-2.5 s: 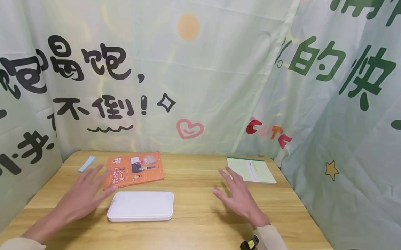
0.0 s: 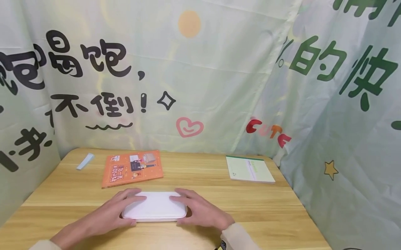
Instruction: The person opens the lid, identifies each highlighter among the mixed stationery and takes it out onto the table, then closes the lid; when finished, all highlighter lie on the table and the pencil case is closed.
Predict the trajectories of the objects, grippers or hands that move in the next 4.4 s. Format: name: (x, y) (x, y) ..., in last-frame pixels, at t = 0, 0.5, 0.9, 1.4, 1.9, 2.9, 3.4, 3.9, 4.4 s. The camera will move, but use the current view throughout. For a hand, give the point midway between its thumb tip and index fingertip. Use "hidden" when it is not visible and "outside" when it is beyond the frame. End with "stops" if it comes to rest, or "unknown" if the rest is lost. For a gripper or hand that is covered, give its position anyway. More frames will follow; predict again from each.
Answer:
white plastic pencil case: (155, 206) (154, 206) (155, 207) (155, 206) (156, 203) (157, 198) stops
left hand: (146, 210) (145, 210) (144, 204) (142, 190) (135, 187) (142, 203) (143, 204) (143, 204) (140, 202)
right hand: (175, 212) (174, 210) (175, 208) (189, 198) (185, 198) (187, 186) (179, 197) (173, 202) (171, 202)

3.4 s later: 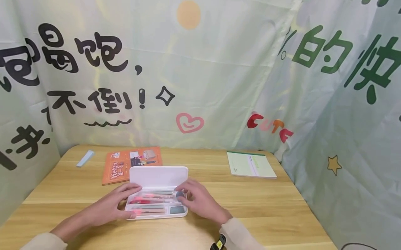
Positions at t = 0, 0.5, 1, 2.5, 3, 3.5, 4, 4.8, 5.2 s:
orange highlighter: (157, 196) (157, 196) (157, 195) (211, 175) (206, 182) stops
right hand: (180, 195) (174, 199) (172, 199) (224, 178) (219, 183) (219, 183) (218, 182) (173, 198) (163, 203)

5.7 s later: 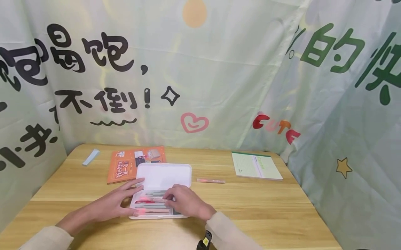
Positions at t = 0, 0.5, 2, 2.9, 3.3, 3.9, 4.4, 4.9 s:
orange highlighter: (154, 197) (167, 186) (211, 188) stops
gray-green highlighter: (157, 193) (157, 193) (157, 193) (157, 193) (157, 193) (160, 193) (162, 196) (172, 188)
right hand: (167, 204) (182, 189) (224, 192) (217, 185) (194, 182) (175, 197) (174, 199) (187, 189)

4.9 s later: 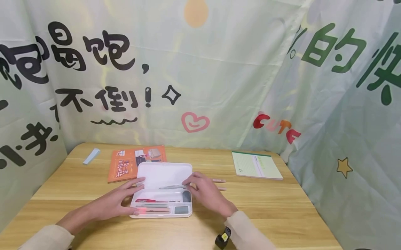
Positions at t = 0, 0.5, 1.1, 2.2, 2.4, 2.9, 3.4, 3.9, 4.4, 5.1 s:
gray-green highlighter: (173, 187) (207, 187) (212, 196) stops
orange highlighter: (154, 209) (154, 209) (154, 209) (154, 209) (154, 209) (154, 209) (153, 210) (152, 206) (154, 208) (214, 181)
right hand: (187, 188) (219, 190) (226, 198) (198, 195) (181, 204) (167, 214) (169, 214) (169, 214) (171, 210) (231, 183)

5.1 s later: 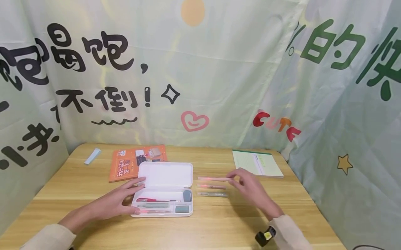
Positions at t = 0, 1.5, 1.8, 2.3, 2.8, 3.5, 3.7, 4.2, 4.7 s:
orange highlighter: (214, 179) (245, 182) stops
orange highlighter: (155, 211) (155, 211) (155, 211) (155, 211) (155, 211) (154, 211) (154, 211) (159, 207) (199, 186)
right hand: (231, 181) (258, 184) (258, 183) (223, 179) (170, 210) (169, 216) (169, 215) (175, 205) (213, 187)

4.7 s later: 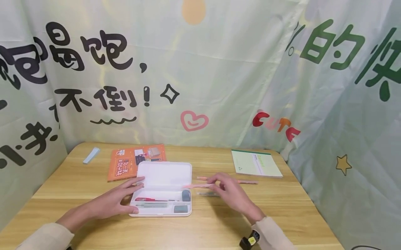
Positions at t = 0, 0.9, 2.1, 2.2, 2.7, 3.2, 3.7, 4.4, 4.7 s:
orange highlighter: (198, 186) (246, 187) (245, 190) stops
right hand: (212, 187) (262, 187) (258, 191) (258, 190) (234, 185) (182, 196) (169, 208) stops

